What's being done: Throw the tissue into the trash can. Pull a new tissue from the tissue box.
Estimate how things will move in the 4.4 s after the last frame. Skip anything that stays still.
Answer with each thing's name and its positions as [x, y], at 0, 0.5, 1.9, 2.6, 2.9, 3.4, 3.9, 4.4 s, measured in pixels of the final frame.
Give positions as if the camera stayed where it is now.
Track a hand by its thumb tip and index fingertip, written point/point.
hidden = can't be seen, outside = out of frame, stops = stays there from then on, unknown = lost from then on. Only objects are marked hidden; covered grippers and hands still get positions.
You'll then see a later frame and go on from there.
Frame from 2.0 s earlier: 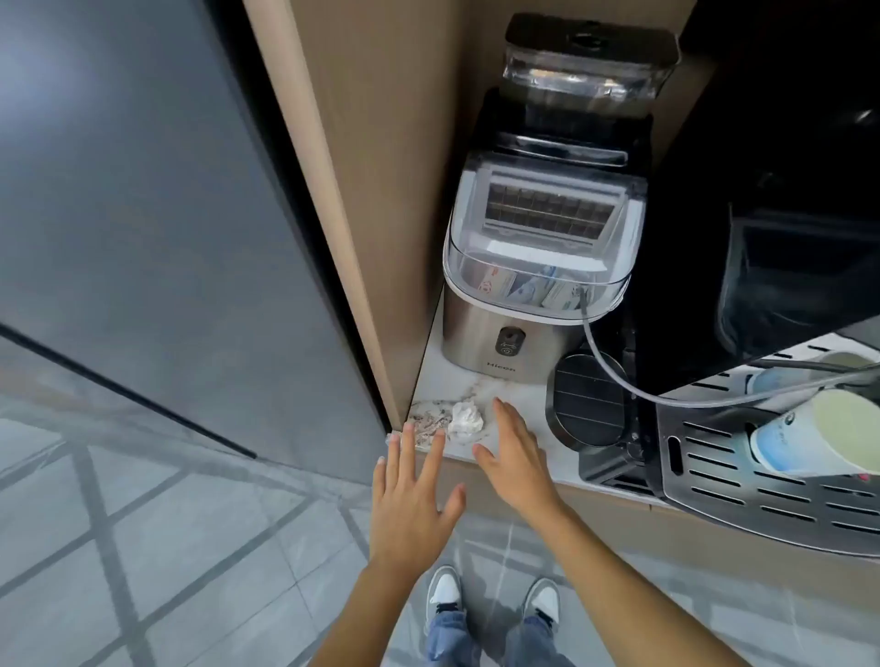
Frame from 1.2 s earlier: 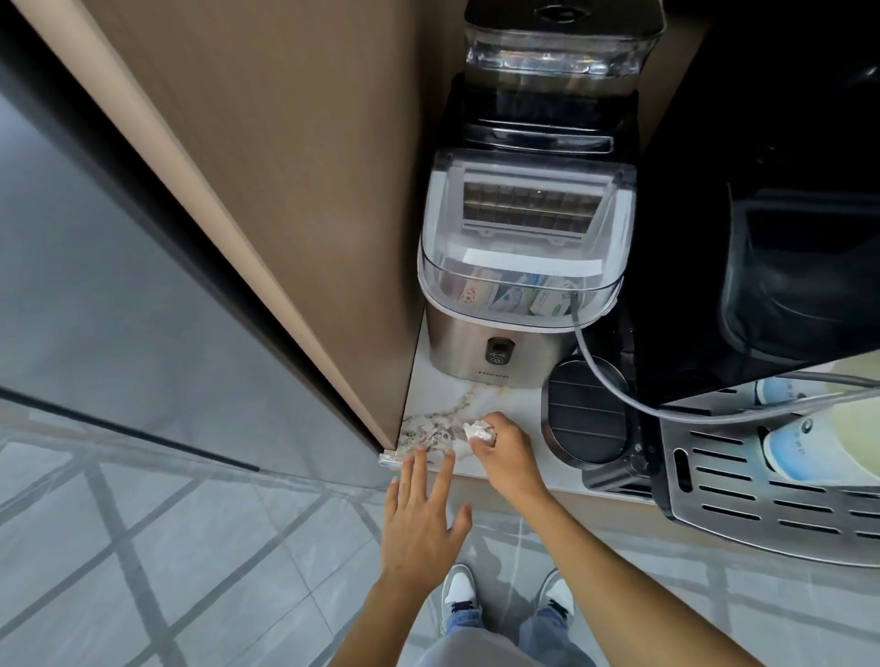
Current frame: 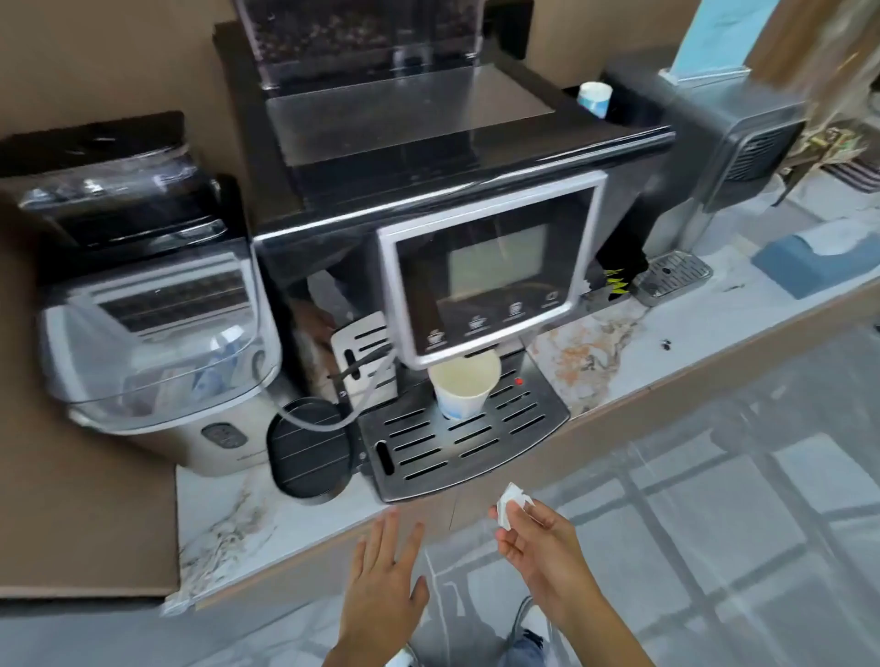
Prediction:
crumpled white tissue: [512, 503] [639, 451] [868, 315] [863, 221] [835, 174] [791, 146] [774, 153] hidden
left hand: [427, 624]/[421, 560] [510, 566]/[497, 510] [742, 391]/[735, 355] [777, 300]/[753, 275] [775, 306]/[747, 272] [769, 310]/[742, 273] [767, 304]/[736, 266] [767, 300]/[737, 264]
right hand: [507, 507]/[499, 500] [632, 454]/[618, 448] [861, 315]/[842, 319] [857, 224]/[848, 226] [823, 182]/[823, 182] [783, 151]/[784, 156] [771, 149]/[771, 155] [857, 195]/[854, 193]

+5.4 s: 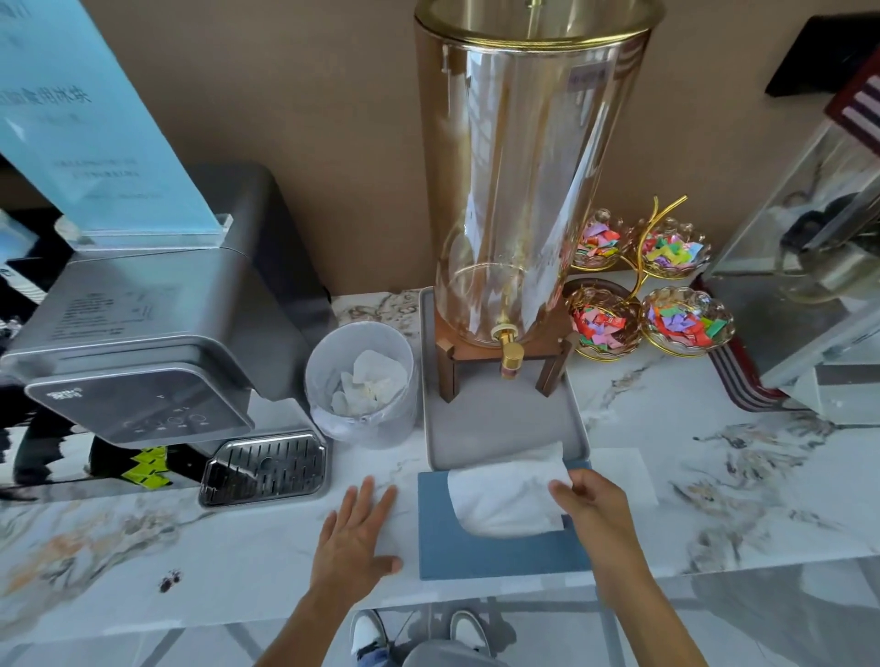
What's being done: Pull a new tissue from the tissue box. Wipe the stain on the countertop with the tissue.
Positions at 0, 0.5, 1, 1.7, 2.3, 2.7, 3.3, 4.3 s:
flat white tissue sheet: [507, 495] [529, 485] [470, 512] [325, 568] outside [155, 643] [146, 610] [131, 615]
left hand: [399, 557]/[381, 479] [389, 503]/[384, 463] [408, 477]/[397, 443] [262, 587]/[243, 564] outside outside [132, 657]/outside outside
right hand: [552, 485]/[573, 509] [569, 459]/[550, 446] [539, 446]/[530, 454] [380, 532]/[357, 505] [145, 625]/[125, 639] [159, 558]/[152, 570] [154, 597]/[134, 558] [127, 640]/[134, 579]

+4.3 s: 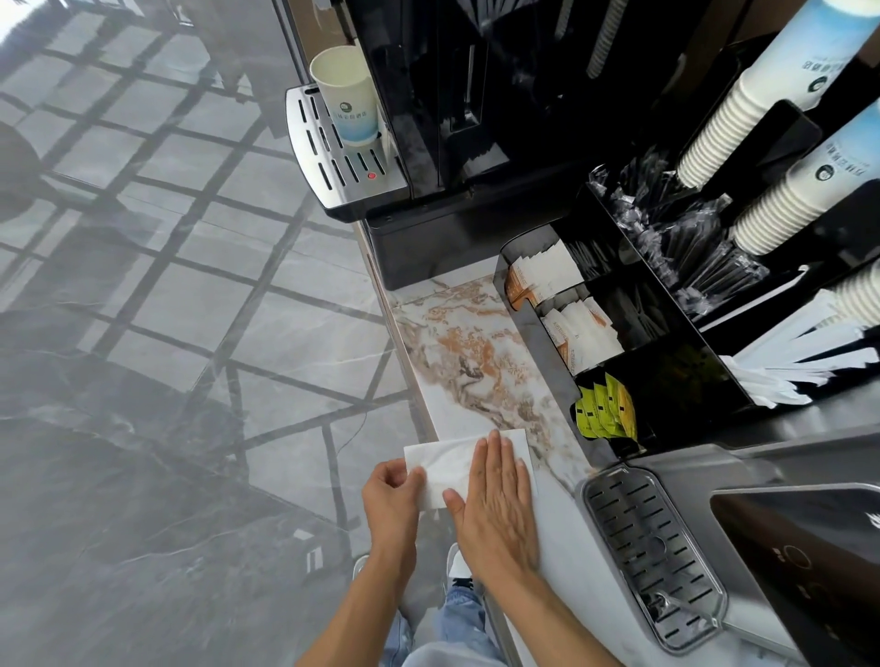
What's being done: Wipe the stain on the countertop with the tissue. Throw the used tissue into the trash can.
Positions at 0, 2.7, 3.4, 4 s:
flat white tissue sheet: [465, 468] [508, 557] outside outside
left hand: [417, 471]/[413, 468] [521, 551]/[527, 526] outside outside
right hand: [452, 487]/[487, 445] [548, 546]/[571, 506] outside outside

